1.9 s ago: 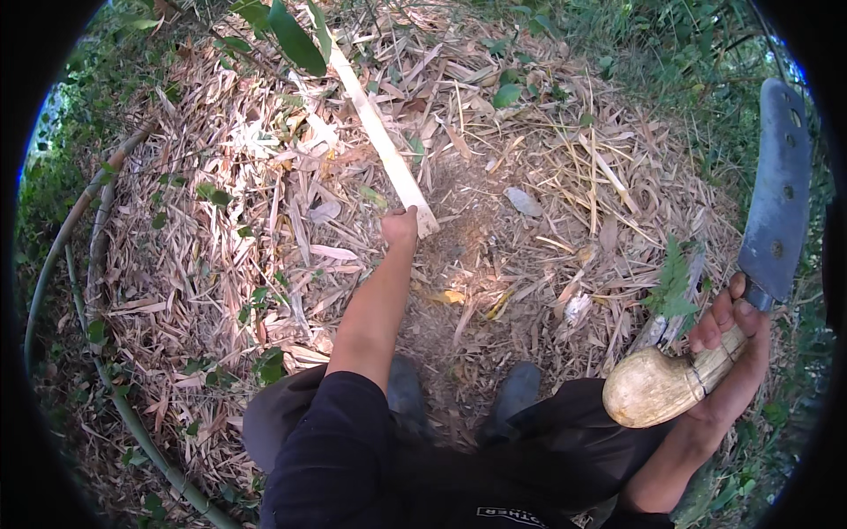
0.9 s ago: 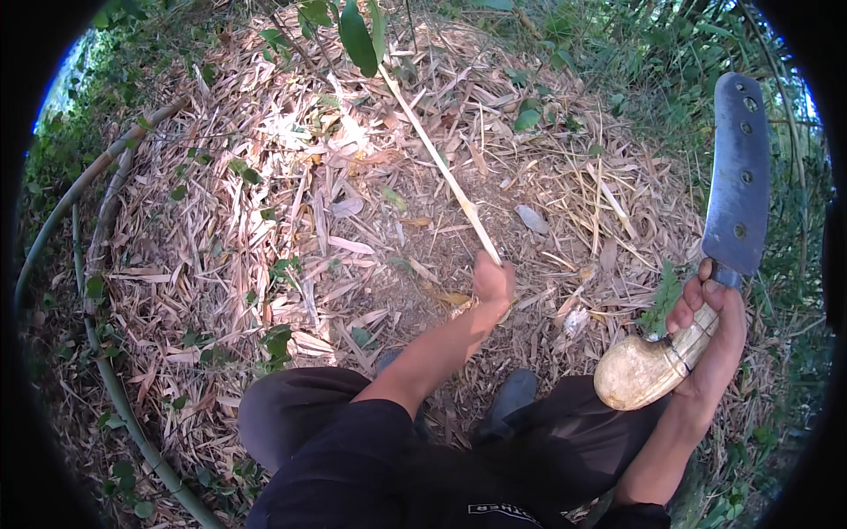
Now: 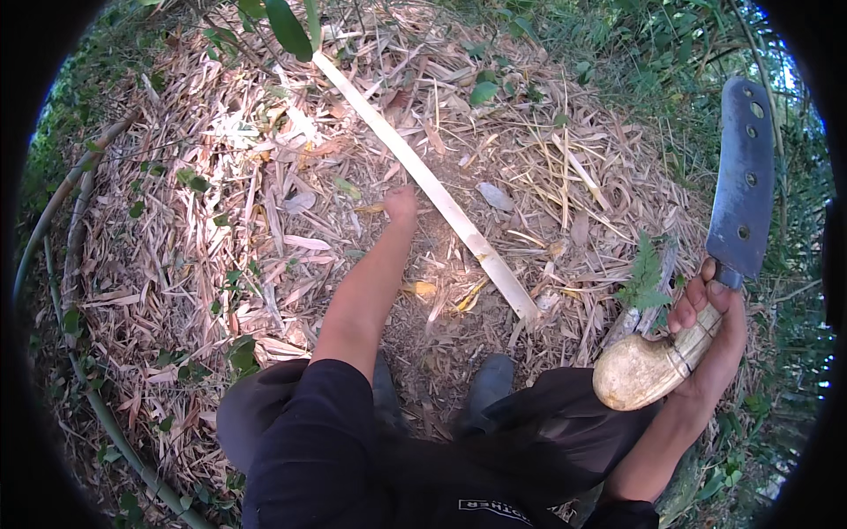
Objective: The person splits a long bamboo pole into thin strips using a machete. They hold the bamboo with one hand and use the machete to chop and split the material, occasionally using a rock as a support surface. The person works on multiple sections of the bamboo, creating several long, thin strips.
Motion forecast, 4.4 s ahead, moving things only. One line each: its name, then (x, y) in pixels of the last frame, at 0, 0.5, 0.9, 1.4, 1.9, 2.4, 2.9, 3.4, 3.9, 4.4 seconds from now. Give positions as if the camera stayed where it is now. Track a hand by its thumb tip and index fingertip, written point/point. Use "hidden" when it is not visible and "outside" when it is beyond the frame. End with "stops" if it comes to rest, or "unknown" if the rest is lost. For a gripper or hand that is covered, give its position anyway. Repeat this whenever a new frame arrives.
long thin bamboo strip: (423, 179) (421, 177) (422, 179) (472, 220) (480, 229) (480, 229) (480, 229) (480, 229) (446, 177) hidden
machete with wooden handle: (731, 264) (723, 260) (716, 256) (720, 266) (738, 265) (748, 272) (757, 287) (752, 297) (746, 273) (648, 148)
left hand: (412, 184)/(409, 189) (427, 182)/(430, 196) (428, 188)/(419, 199) (485, 228)/(477, 243) (537, 211)/(541, 206) outside (401, 185)/(415, 187) (427, 187)/(443, 183) (377, 112)/(396, 106) unknown
right hand: (721, 282)/(707, 267) (715, 279)/(701, 265) (708, 275)/(695, 260) (709, 282)/(695, 266) (728, 269)/(720, 255) (744, 266)/(735, 256) (749, 285)/(742, 275) (745, 297)/(738, 281) (732, 282)/(724, 263) (611, 185)/(603, 188)

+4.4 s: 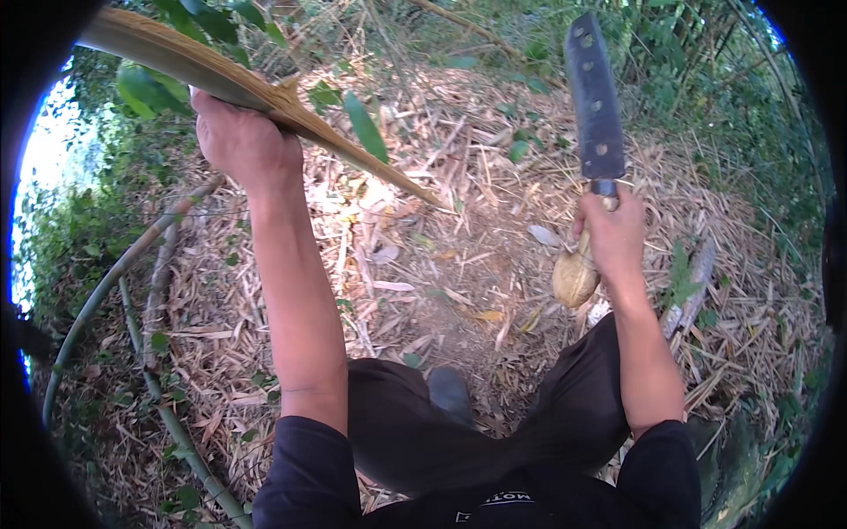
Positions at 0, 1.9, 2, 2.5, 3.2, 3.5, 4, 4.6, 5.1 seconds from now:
long thin bamboo strip: (302, 122) (342, 246) (332, 245) (323, 273) (325, 269) (313, 283) (322, 275) (306, 279) (275, 263)
machete with wooden handle: (602, 165) (391, 285) (378, 289) (409, 280) (404, 271) (360, 302) (375, 283) (432, 283) (451, 277)
left hand: (206, 84)/(228, 75) (193, 254)/(257, 250) (192, 253)/(254, 248) (180, 303)/(237, 282) (184, 289)/(242, 272) (182, 302)/(234, 285) (175, 295)/(230, 278) (142, 292)/(180, 250) (179, 244)/(200, 227)
right hand: (583, 196)/(582, 200) (430, 326)/(448, 312) (432, 322)/(449, 308) (435, 333)/(446, 315) (436, 309)/(448, 297) (425, 325)/(436, 309) (430, 321)/(434, 300) (460, 312)/(464, 303) (476, 300)/(482, 293)

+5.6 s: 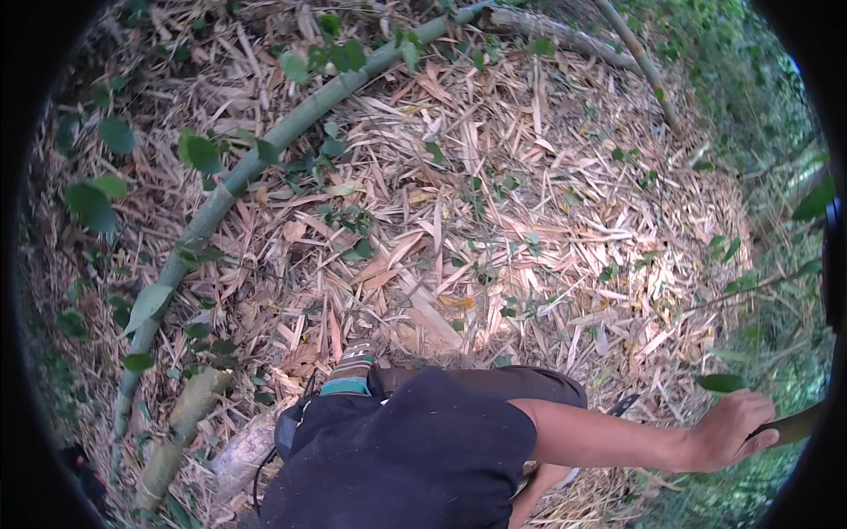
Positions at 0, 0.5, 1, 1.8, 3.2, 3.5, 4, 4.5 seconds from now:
long thin bamboo strip: (794, 426) (730, 367) (680, 326) (661, 320) (677, 364) (669, 386) (658, 356) (665, 353)
machete with wooden handle: (617, 410) (583, 418) (566, 414) (540, 428) (614, 403) (602, 430) (584, 392) (571, 416)
left hand: (775, 432)/(752, 429) (778, 321)/(755, 327) (763, 255)/(740, 220) (757, 231)/(728, 207) (771, 273)/(738, 327) (775, 301)/(736, 354) (775, 252)/(743, 316) (777, 257)/(747, 306)
right hand: (565, 440)/(574, 447) (568, 432)/(571, 436) (539, 426)/(534, 432) (517, 435)/(513, 441) (568, 438)/(574, 440) (566, 442)/(568, 444) (549, 427)/(553, 430) (540, 428)/(542, 430)

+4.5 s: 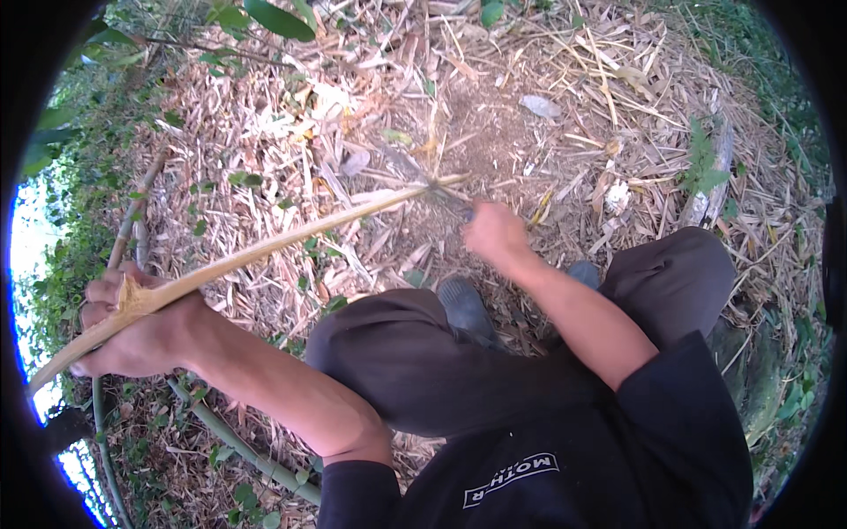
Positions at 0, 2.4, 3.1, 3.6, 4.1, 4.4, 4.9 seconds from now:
long thin bamboo strip: (238, 259) hidden (305, 220) (466, 214) (597, 254) (612, 244) (620, 189)
machete with wooden handle: (443, 194) (455, 205) (468, 181) hidden hidden hidden hidden
wide split bamboo section: hidden (693, 523) (693, 523) (693, 523) (693, 523) (681, 522) (677, 515)
right hand: (468, 234)/(474, 222) (433, 232)/(435, 227) (457, 223)/(470, 209) (587, 224)/(633, 179) (523, 524)/(505, 521) (513, 510)/(502, 497) (525, 515)/(513, 503)

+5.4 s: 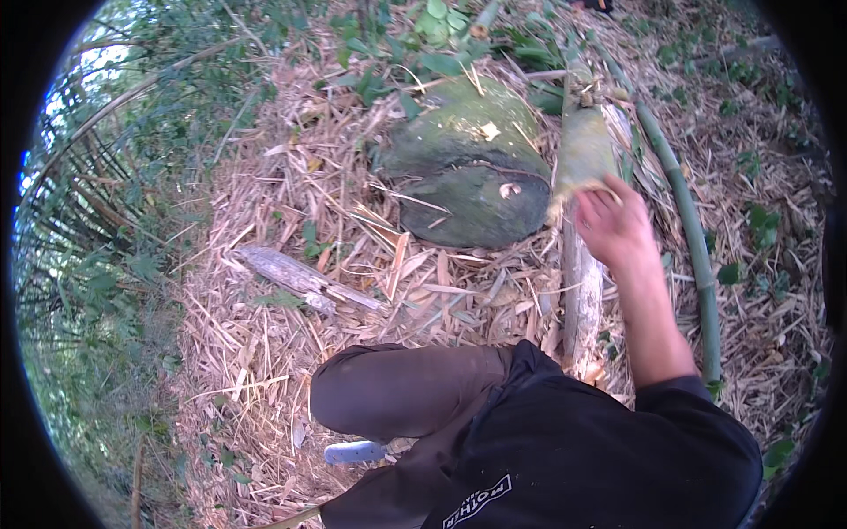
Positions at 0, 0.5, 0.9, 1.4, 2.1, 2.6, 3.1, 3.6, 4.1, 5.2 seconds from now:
long thin bamboo strip: (291, 520) (342, 513) hidden hidden outside outside outside outside outside outside
machete with wooden handle: (364, 452) (364, 452) (364, 452) (364, 452) (364, 452) (367, 460) (332, 491) outside (354, 504) (362, 513)
wide split bamboo section: (584, 132) (448, 66) (448, 63) (440, 51) (394, 118) stops
left hand: (180, 525)/(172, 514) outside unknown
right hand: (605, 172)/(587, 185) (368, 149)/(369, 143) (457, 80)/(439, 103) (389, 45)/(382, 71) (371, 387)/(373, 375) (420, 444)/(392, 434) (360, 465)/(349, 460) (380, 491)/(371, 487) (372, 467)/(367, 462) (378, 476)/(372, 474)

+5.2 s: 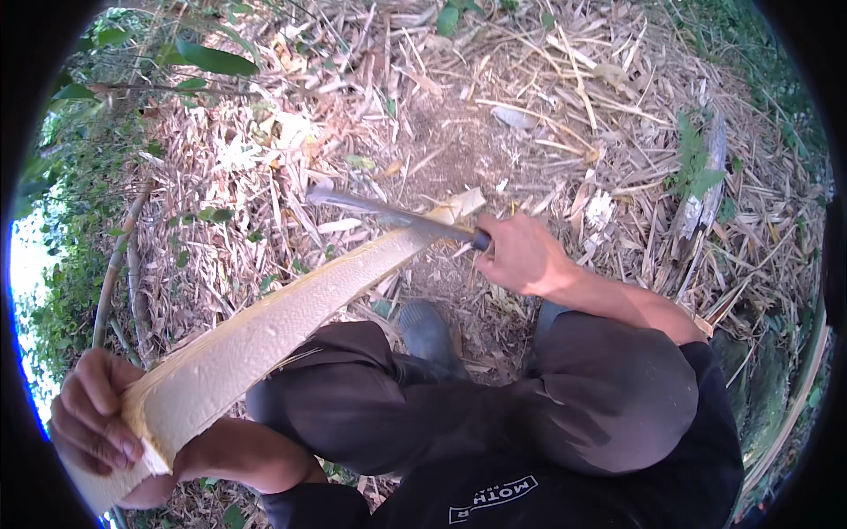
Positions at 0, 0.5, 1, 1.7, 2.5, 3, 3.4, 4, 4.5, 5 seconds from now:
long thin bamboo strip: (271, 331) (277, 328) (271, 325) (253, 307) (150, 228) (286, 25) outside (328, 3) (332, 12) (328, 12)
machete with wooden handle: (430, 226) (407, 256) (426, 228) (504, 199) (519, 195) stops
right hand: (488, 257)/(488, 243) (479, 266)/(469, 243) (494, 249)/(493, 234) (522, 231)/(529, 226) (232, 134)/(250, 86) (255, 15)/(262, 12) outside outside outside outside

